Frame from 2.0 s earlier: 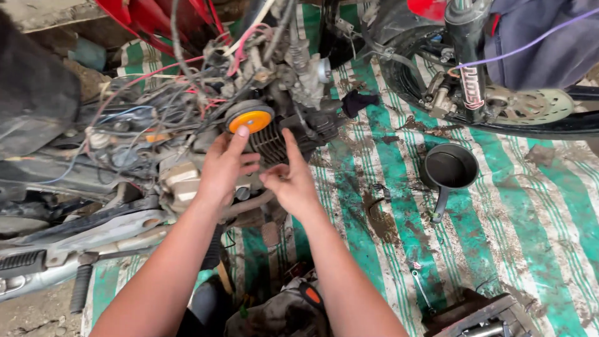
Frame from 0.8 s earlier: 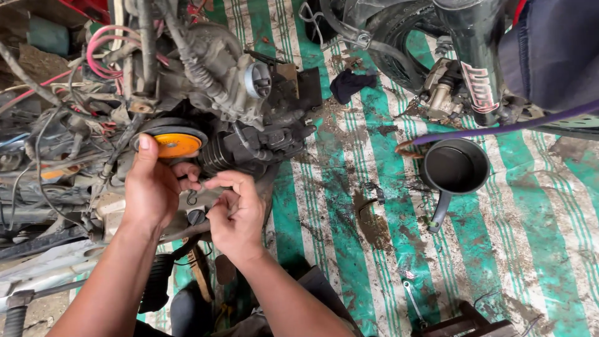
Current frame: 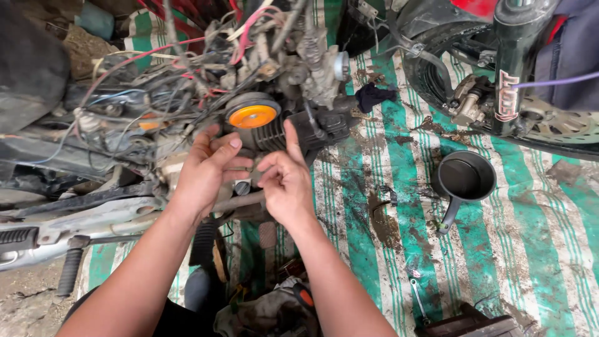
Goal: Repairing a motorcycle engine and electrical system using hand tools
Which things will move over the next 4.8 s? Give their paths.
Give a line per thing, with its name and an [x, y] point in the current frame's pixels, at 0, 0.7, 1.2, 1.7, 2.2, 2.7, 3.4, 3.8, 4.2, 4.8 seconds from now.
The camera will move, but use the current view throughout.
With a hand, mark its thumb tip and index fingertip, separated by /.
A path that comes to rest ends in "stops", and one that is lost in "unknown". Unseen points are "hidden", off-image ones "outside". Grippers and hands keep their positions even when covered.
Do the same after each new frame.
left hand: [236, 140]/[219, 131] [230, 184]/[230, 170] [247, 153]/[231, 130] [240, 139]/[230, 130] [220, 125]/[237, 123] [229, 110]/[254, 120] [229, 111]/[246, 124] [231, 112]/[253, 123] [234, 113]/[260, 119] [257, 160]/[255, 143]
right hand: [275, 180]/[259, 168] [299, 193]/[282, 183] [294, 171]/[284, 150] [287, 176]/[279, 145] [304, 170]/[302, 140] [307, 168]/[307, 139] [306, 171]/[313, 151] [306, 169]/[314, 147] [297, 173]/[305, 155] [302, 165]/[310, 142]

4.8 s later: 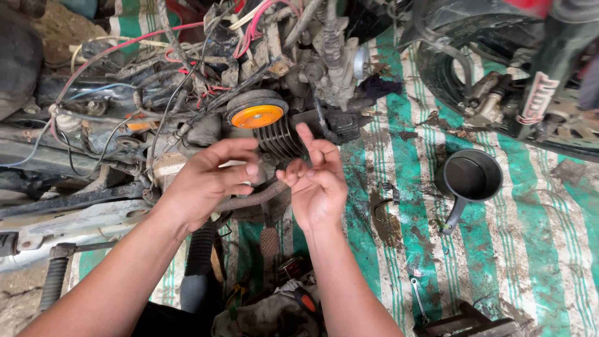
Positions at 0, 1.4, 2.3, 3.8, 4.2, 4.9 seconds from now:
small silver combination wrench: [418, 300] [418, 300] [418, 300] hidden hidden [411, 281]
left hand: [254, 169]/[252, 147] outside outside outside/[302, 336] outside outside
right hand: [303, 174]/[313, 150] [333, 336]/[341, 336] outside [420, 283]/[418, 289] [405, 283]/[418, 298] [403, 281]/[416, 295]

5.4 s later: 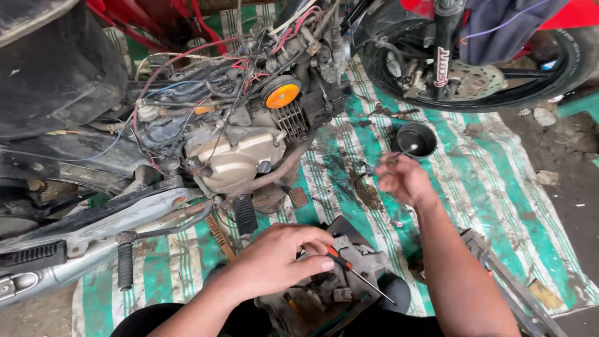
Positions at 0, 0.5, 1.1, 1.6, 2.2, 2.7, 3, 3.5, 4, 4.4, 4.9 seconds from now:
small silver combination wrench: [400, 156] [322, 125] [309, 122] [305, 115] [321, 137] [307, 123] [318, 125] [334, 122] [328, 126] [325, 131] [321, 133]
left hand: [332, 261]/[335, 246] [309, 251]/[311, 236] [321, 224]/[320, 214] [318, 225]/[318, 215] [283, 148]/[268, 121] [279, 134]/[269, 100] [275, 124]/[263, 94] [270, 87]/[210, 109] [254, 104]/[211, 110] [257, 106]/[214, 111] [260, 107]/[216, 110]
right hand: [388, 165]/[382, 159] [322, 133]/[326, 126] [301, 120]/[300, 120] [293, 116]/[295, 119] [307, 157]/[301, 145] [289, 147]/[286, 131] [291, 141]/[289, 147] [301, 134]/[299, 148] [298, 139]/[296, 150] [297, 143]/[295, 154] [293, 146]/[292, 156]

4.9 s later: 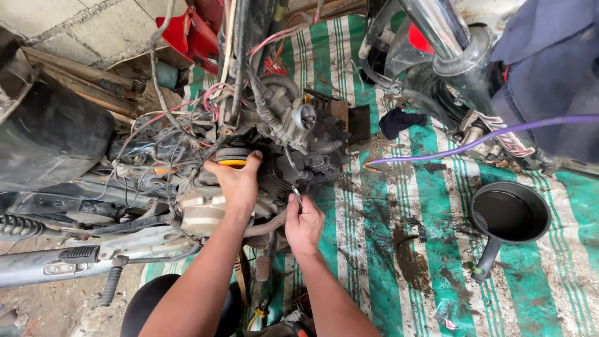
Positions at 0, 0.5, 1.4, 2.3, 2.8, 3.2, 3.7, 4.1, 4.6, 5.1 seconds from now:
small silver combination wrench: [298, 197] [296, 197] [300, 202] [311, 208] [360, 241] [353, 273] [341, 249] [344, 242] stops
right hand: [293, 195]/[293, 204] [292, 195]/[292, 207] [295, 199]/[297, 210] [302, 209]/[304, 221] [352, 247]/[361, 232] [356, 293]/[345, 280] [349, 268]/[341, 254] [351, 259]/[345, 245] [350, 259]/[344, 248] [344, 255]/[339, 246]

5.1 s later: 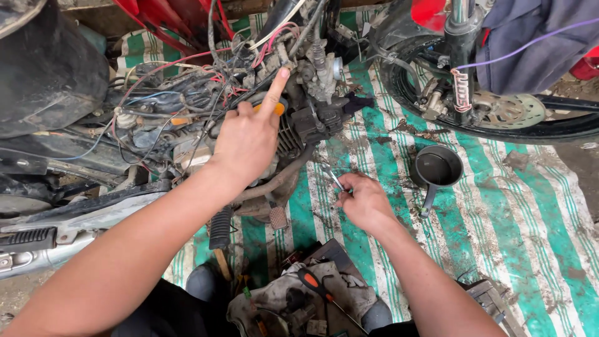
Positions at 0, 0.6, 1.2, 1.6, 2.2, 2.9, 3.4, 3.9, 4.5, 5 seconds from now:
small silver combination wrench: [339, 184] [344, 195] [338, 198] [337, 198] [338, 198] [338, 199] [339, 200] [337, 201] [337, 200] [335, 196]
left hand: [270, 138]/[263, 116] [266, 265]/[265, 243] [262, 267]/[275, 249] [267, 270]/[274, 250] [259, 260]/[280, 255] [272, 262]/[276, 254] [271, 262]/[275, 256] [269, 270]/[274, 255] [265, 263]/[270, 255] [267, 260]/[270, 250]
right hand: [343, 197]/[336, 192] [348, 202]/[345, 199] [343, 204]/[341, 203] [341, 204]/[343, 206] [341, 205]/[342, 205] [342, 207]/[341, 205] [342, 207]/[340, 205] [337, 206]/[337, 203] [338, 206]/[336, 201] [337, 202]/[333, 194]

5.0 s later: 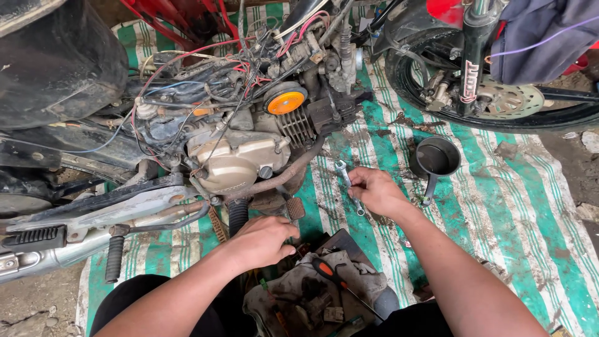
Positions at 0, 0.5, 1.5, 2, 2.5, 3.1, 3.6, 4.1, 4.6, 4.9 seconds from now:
small silver combination wrench: [350, 187] [350, 187] [354, 183] [349, 187] [355, 190] [353, 197] [355, 233] [347, 249] [350, 238] [353, 244]
left hand: [292, 251]/[293, 241] [292, 250]/[294, 244] [298, 223]/[304, 201] [328, 161]/[334, 147] [321, 156]/[323, 140] [294, 192]/[297, 181] [281, 295]/[282, 280] [278, 308]/[293, 298] [290, 297]/[305, 281] [288, 285]/[298, 271]
right hand: [352, 193]/[348, 185] [353, 191]/[348, 184] [354, 188]/[350, 179] [353, 192]/[345, 181] [358, 195]/[351, 185] [358, 204]/[351, 197] [359, 240]/[356, 233] [349, 261]/[348, 254] [354, 251]/[347, 240] [362, 254]/[361, 252]

